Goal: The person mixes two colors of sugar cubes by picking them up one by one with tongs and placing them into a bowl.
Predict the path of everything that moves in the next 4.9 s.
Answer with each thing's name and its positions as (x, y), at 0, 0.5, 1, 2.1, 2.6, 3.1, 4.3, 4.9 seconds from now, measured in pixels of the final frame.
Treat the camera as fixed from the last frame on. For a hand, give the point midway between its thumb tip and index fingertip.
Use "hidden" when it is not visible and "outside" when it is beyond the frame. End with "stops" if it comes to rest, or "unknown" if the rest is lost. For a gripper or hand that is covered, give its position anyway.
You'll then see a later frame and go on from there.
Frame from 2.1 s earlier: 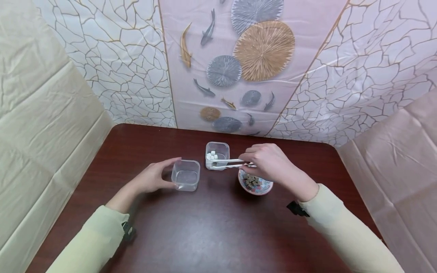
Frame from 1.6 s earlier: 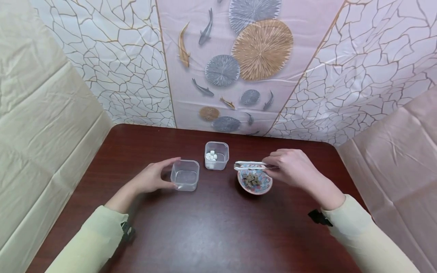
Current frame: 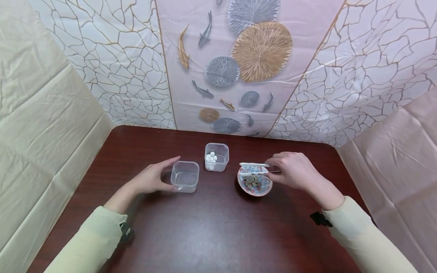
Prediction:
white-tipped tongs: (259, 168) (243, 161) (233, 153) (223, 152) stops
left hand: (184, 173) (189, 158) (207, 149) (216, 152) stops
right hand: (270, 171) (257, 161) (245, 153) (237, 153) stops

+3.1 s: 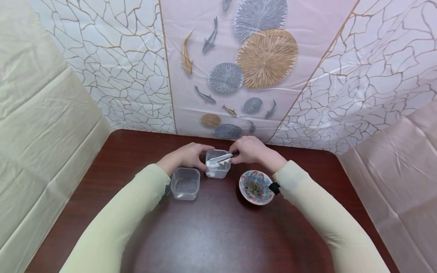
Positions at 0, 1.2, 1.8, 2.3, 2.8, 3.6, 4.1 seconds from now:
white-tipped tongs: (224, 158) (222, 159) (223, 160) (232, 158) (248, 164) (270, 178) (260, 170)
white sugar cube: hidden hidden (210, 163) (216, 161) (230, 165) (252, 180) (249, 184)
right hand: (236, 159) (236, 159) (238, 160) (245, 160) (262, 165) (286, 180) (273, 171)

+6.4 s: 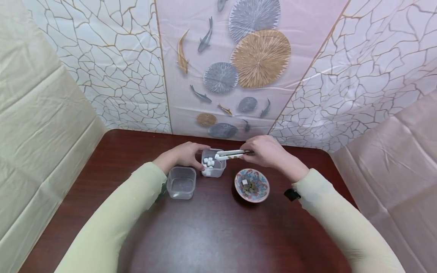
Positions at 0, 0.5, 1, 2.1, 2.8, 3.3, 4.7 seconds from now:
white-tipped tongs: (234, 155) (252, 161) (268, 173) (247, 162) (229, 156) (223, 155) (221, 154)
white sugar cube: (218, 157) (235, 163) (249, 174) (250, 182) stops
right hand: (247, 156) (266, 163) (280, 175) (258, 161) (243, 155) (237, 154) (235, 154)

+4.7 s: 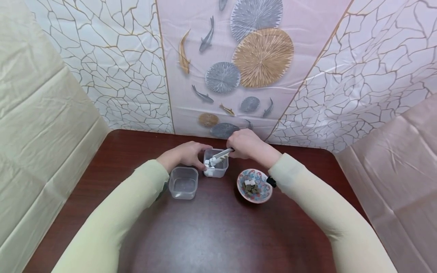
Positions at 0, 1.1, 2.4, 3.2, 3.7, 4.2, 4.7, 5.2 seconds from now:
white-tipped tongs: (223, 155) (257, 161) (240, 158) (226, 155) stops
white sugar cube: (213, 161) (239, 165) (243, 188) stops
right hand: (237, 154) (269, 162) (250, 157) (240, 157) (234, 156) stops

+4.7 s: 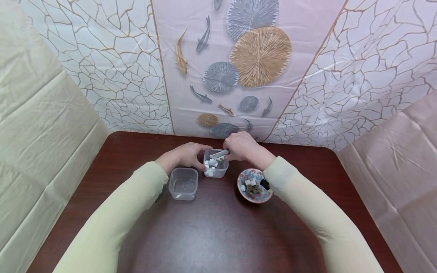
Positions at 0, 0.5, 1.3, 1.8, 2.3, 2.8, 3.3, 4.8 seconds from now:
white-tipped tongs: (221, 155) (222, 155) (221, 154) (221, 155) (223, 153) (233, 156) (253, 165) (244, 161)
white sugar cube: hidden hidden hidden hidden (212, 159) (219, 160) (236, 170) (258, 194)
right hand: (233, 156) (234, 157) (232, 156) (232, 156) (236, 154) (247, 157) (267, 166) (255, 161)

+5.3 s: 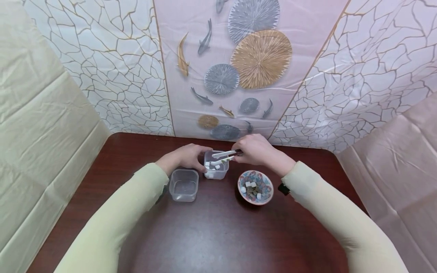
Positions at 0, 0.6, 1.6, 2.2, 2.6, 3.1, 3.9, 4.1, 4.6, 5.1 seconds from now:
white-tipped tongs: (227, 156) (221, 157) (220, 157) (234, 158) (250, 162) (268, 174) (265, 177) (259, 171) (233, 158) (221, 158)
white sugar cube: (207, 164) (207, 164) (209, 162) (219, 162) (232, 165) (249, 178) (245, 194) stops
right hand: (241, 157) (233, 157) (232, 158) (250, 160) (264, 164) (280, 175) (278, 177) (271, 171) (246, 158) (235, 157)

